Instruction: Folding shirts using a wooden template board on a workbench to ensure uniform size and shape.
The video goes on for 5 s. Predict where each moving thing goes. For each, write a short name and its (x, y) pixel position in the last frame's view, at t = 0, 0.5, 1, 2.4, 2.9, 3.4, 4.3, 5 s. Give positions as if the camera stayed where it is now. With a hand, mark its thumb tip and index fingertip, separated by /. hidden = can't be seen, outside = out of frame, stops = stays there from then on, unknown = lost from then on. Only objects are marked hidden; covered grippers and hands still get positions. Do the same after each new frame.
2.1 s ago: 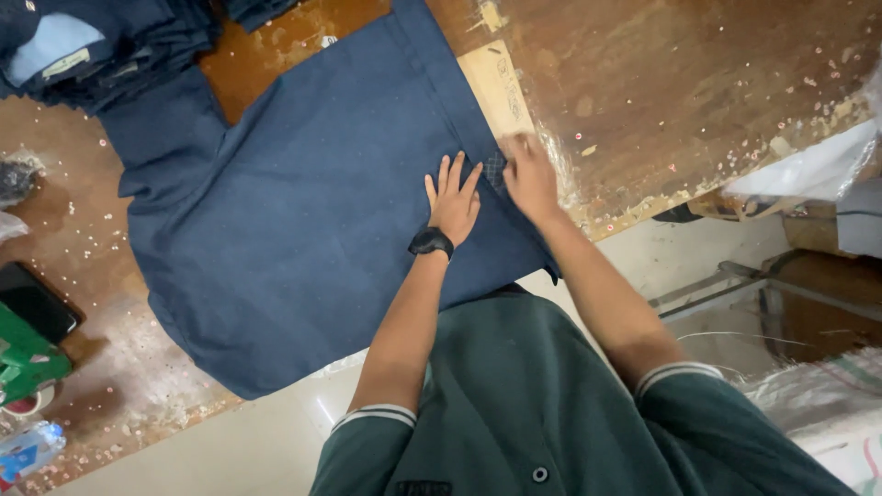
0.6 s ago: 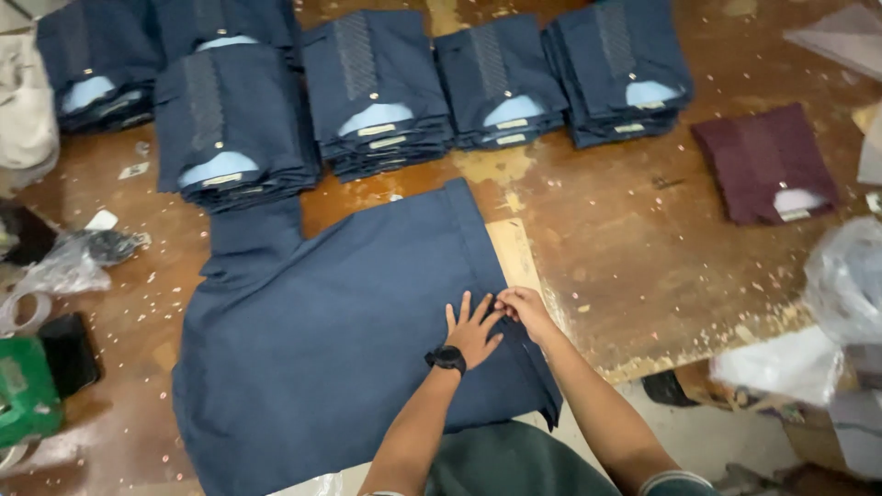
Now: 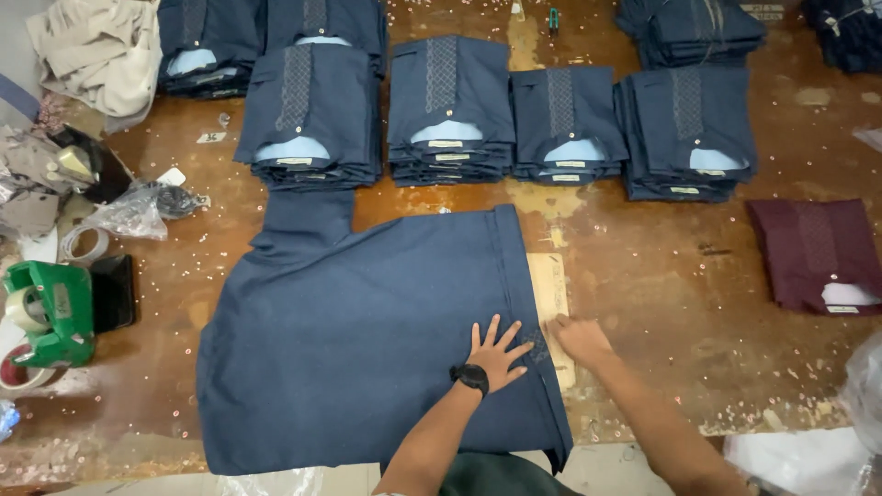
navy blue shirt: (379, 342) (375, 339) (378, 343) (380, 337) (380, 331) (386, 321) (389, 328) (389, 328)
left hand: (524, 368)/(530, 345) (524, 369)/(528, 346) (524, 369)/(530, 345) (504, 355)/(514, 325) (500, 349)/(508, 326) (491, 352)/(493, 329) stops
right hand: (556, 334)/(556, 332) (525, 323)/(522, 330) (546, 334)/(549, 337) (592, 330)/(607, 313) (544, 346)/(546, 326) (531, 406)/(526, 380) (596, 333)/(594, 332) (563, 325)/(578, 332)

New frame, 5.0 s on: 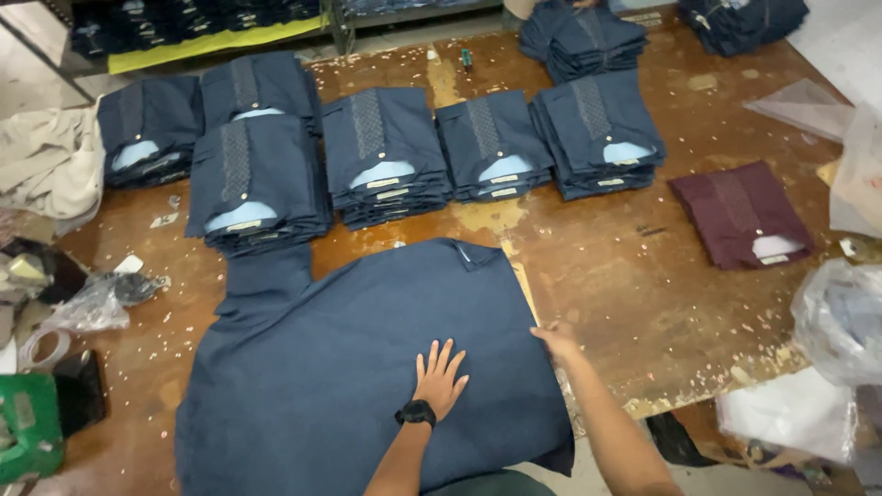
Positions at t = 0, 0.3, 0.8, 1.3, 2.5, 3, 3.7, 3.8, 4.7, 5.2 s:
navy blue shirt: (372, 369) (372, 369) (372, 369) (372, 369) (420, 360) (407, 380) (397, 347) (394, 345) (385, 361) (395, 390)
wooden template board: (528, 303) (608, 310) (485, 346) (430, 356) (262, 403) stops
left hand: (466, 374)/(463, 351) (469, 381)/(465, 356) (379, 392)/(377, 376) outside/(187, 495) outside outside (295, 428)/(294, 406) (293, 420)/(294, 399) (217, 314)/(204, 316) (220, 408)/(217, 408)
right hand: (532, 329)/(548, 333) (668, 284)/(668, 291) (530, 308)/(529, 310) (436, 317)/(438, 313) (505, 462)/(500, 471) (543, 467)/(543, 452) (447, 389)/(455, 366) (476, 368)/(491, 352) (459, 248)/(453, 240) (497, 361)/(503, 340)

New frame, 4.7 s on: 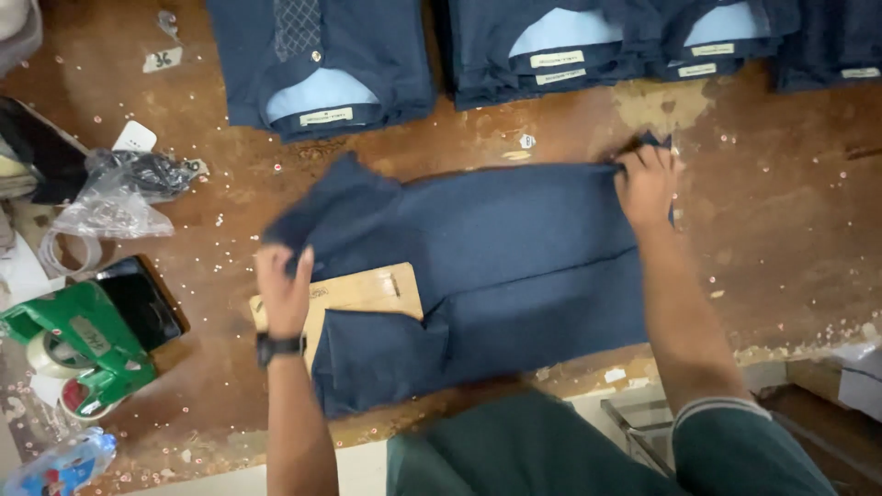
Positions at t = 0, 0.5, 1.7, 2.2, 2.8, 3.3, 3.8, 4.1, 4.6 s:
navy blue shirt: (475, 276) (481, 318) (467, 311) (451, 337) (438, 353) (360, 358) (333, 373) (358, 386) (383, 352)
wooden template board: (345, 300) (345, 300) (345, 300) (345, 300) (345, 300) (345, 300) (292, 320) (465, 340) (465, 332)
left hand: (304, 254)/(288, 257) (341, 378)/(335, 375) (686, 355)/(690, 333) (553, 366)/(560, 370) (568, 392)/(544, 386) (330, 422)/(341, 406) (302, 450)/(299, 457) (389, 472)/(384, 466) (414, 442)/(399, 439)
right hand: (624, 173)/(621, 163) (637, 323)/(649, 299) (659, 237)/(667, 220) (556, 303)/(542, 289) (563, 345)/(557, 342) (288, 391)/(277, 383) (302, 330)/(297, 305) (409, 331)/(394, 341) (475, 305)/(468, 293)

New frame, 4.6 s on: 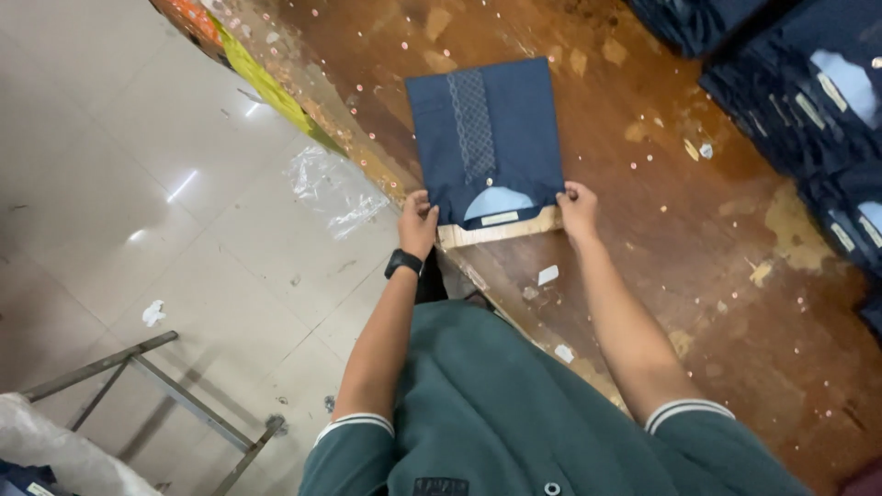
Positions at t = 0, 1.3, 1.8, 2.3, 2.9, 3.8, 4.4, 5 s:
navy blue shirt: (485, 142) (493, 129) (484, 156) (624, 225) outside (858, 69) stops
wooden template board: (499, 230) (661, 129) stops
left hand: (433, 211)/(426, 198) (445, 179)/(442, 150) (443, 178)/(431, 171) (632, 185)/(641, 160) (849, 9)/outside (502, 232)/(517, 204) (226, 413)/(200, 403) outside
right hand: (559, 199)/(564, 188) (610, 213)/(646, 231) (535, 173)/(537, 168) (667, 245)/(675, 238) outside (515, 229)/(521, 203) (258, 385)/(244, 374) outside

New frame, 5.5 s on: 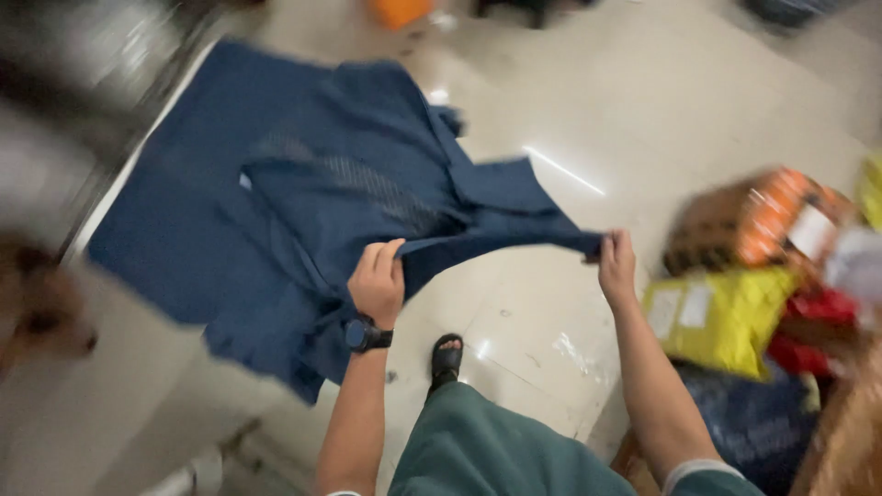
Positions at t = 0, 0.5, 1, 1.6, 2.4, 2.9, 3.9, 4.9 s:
navy blue shirt: (413, 200) (749, 447) outside outside outside outside outside outside
left hand: (395, 253)/(405, 244) (800, 417)/(809, 425) outside outside outside outside outside outside
right hand: (608, 243)/(604, 241) outside outside outside outside outside outside outside

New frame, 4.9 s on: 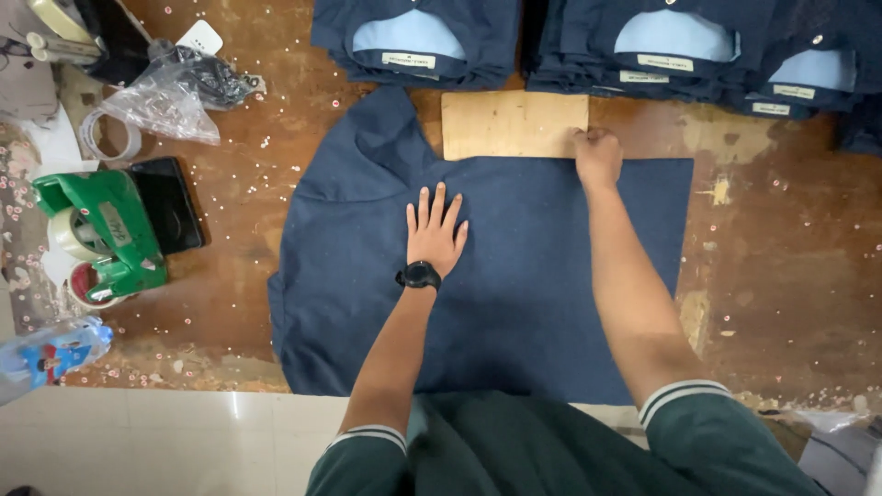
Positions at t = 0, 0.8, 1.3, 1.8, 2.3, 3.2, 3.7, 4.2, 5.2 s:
wooden template board: (514, 127) (644, 161) (858, 259) (587, 195) (581, 271) (323, 338) (303, 316) (317, 322) (317, 322)
navy blue shirt: (482, 269) (476, 283) (481, 288) (470, 280) (470, 280) (470, 280) (470, 280) (470, 280) (500, 275)
left hand: (466, 222)/(460, 195) (477, 237)/(466, 204) (463, 240)/(458, 213) (393, 254)/(385, 228) (376, 280)/(366, 254) (259, 371)/(247, 349) (250, 347)/(235, 328) (284, 400)/(277, 388) (327, 301)/(312, 289)
right hand: (576, 132)/(585, 132) (703, 205)/(707, 205) outside (659, 219)/(648, 211) (653, 286)/(651, 282) (292, 274)/(287, 261) (464, 347)/(468, 327) (587, 405)/(574, 396) (624, 351)/(645, 342)

